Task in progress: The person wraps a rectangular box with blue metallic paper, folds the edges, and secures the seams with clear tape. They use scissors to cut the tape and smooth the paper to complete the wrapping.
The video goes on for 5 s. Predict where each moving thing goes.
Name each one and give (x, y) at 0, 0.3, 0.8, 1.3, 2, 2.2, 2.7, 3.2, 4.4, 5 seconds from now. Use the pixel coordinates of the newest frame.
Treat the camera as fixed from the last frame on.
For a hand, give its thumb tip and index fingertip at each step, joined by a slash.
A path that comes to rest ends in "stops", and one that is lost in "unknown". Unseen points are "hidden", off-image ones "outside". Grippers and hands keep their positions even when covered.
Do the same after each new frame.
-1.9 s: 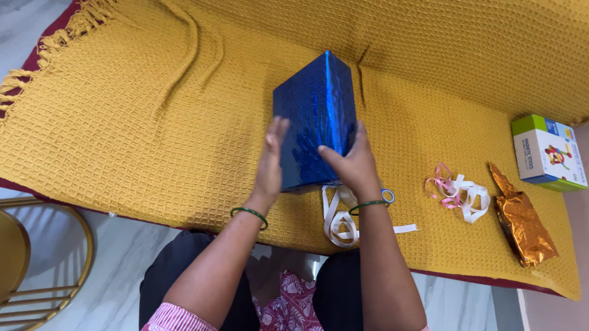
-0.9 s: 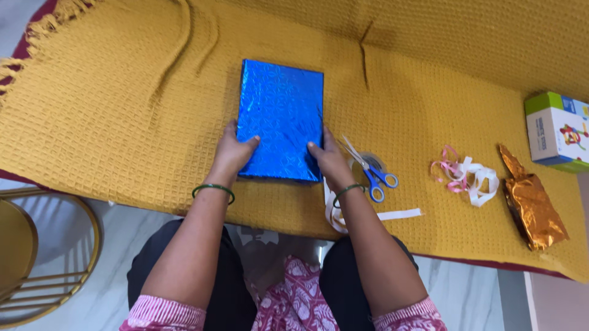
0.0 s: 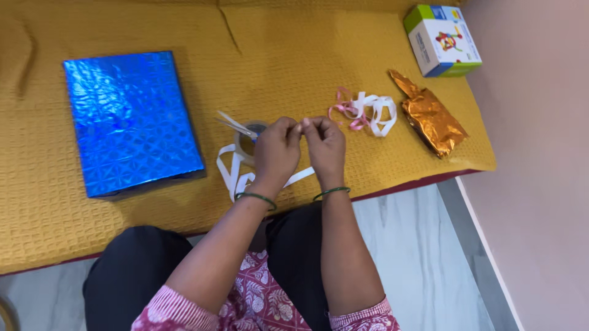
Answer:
long white ribbon: (236, 173) (236, 173) (257, 181) (260, 184) (202, 197) (191, 183) (180, 190) (183, 187) (171, 180) (167, 176)
blue-handled scissors: (243, 129) (243, 129) (252, 125) (334, 128) stops
roll of clear tape: (251, 143) (251, 143) (256, 139) (330, 134) stops
left hand: (300, 125)/(297, 128) (296, 148)/(297, 141) (254, 172)/(240, 150) (248, 161)/(247, 156) (155, 171)/(151, 176) (131, 171)/(126, 176) (178, 176)/(176, 168) (143, 198)/(136, 195) (121, 192)/(120, 181) (104, 192)/(103, 186)
right hand: (304, 123)/(303, 127) (303, 142)/(310, 120) (254, 157)/(265, 111) (281, 131)/(305, 103) (256, 169)/(256, 169) (283, 142)/(287, 132) (206, 181)/(204, 184) (237, 171)/(244, 171) (243, 160)/(245, 156) (249, 155)/(249, 154)

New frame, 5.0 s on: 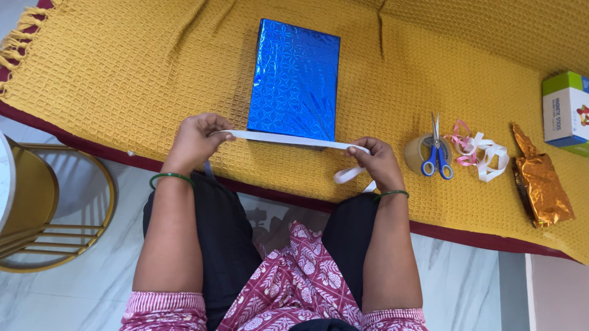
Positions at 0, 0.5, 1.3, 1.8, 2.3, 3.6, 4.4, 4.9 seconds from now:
blue foil-wrapped box: (294, 81) (294, 81) (294, 81) (294, 81) (296, 110) (299, 133) stops
long white ribbon: (290, 140) (286, 156) (247, 116) (244, 94) (247, 100) (331, 98) (335, 92) (320, 101)
left hand: (230, 136)/(232, 131) (232, 149)/(222, 142) (238, 108)/(231, 108) (240, 85)/(228, 93) (250, 95)/(251, 98) (344, 97)/(343, 84) (307, 103)/(311, 100) (318, 107)/(325, 104)
right hand: (351, 149)/(350, 148) (337, 160)/(345, 163) (346, 132)/(348, 132) (346, 93)/(347, 94) (332, 121)/(340, 126) (328, 107)/(324, 96) (346, 86)/(332, 81) (325, 93)/(333, 60)

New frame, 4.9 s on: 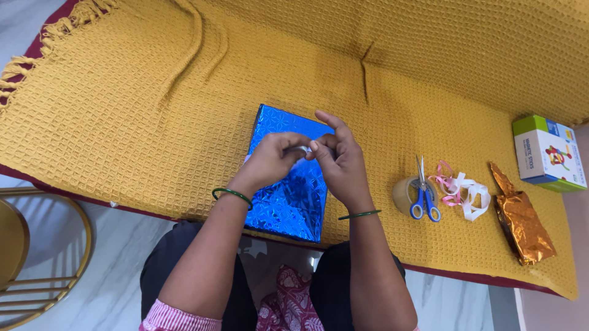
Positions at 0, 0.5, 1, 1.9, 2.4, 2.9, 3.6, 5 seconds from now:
long white ribbon: (306, 150) (303, 161) (298, 154) (290, 150) (285, 156) (276, 161) (281, 161) (287, 164)
left hand: (304, 154)/(311, 150) (311, 158)/(311, 154) (303, 149)/(298, 147) (281, 130)/(285, 145) (256, 131)/(256, 139) (243, 153)/(238, 150) (254, 155)/(248, 154) (243, 155)/(236, 156)
right hand: (312, 145)/(319, 114) (346, 128)/(338, 109) (314, 149)/(313, 146) (318, 146)/(317, 151) (322, 158)/(330, 163) (315, 160)/(326, 164) (329, 135)/(324, 143) (333, 169)/(339, 174)

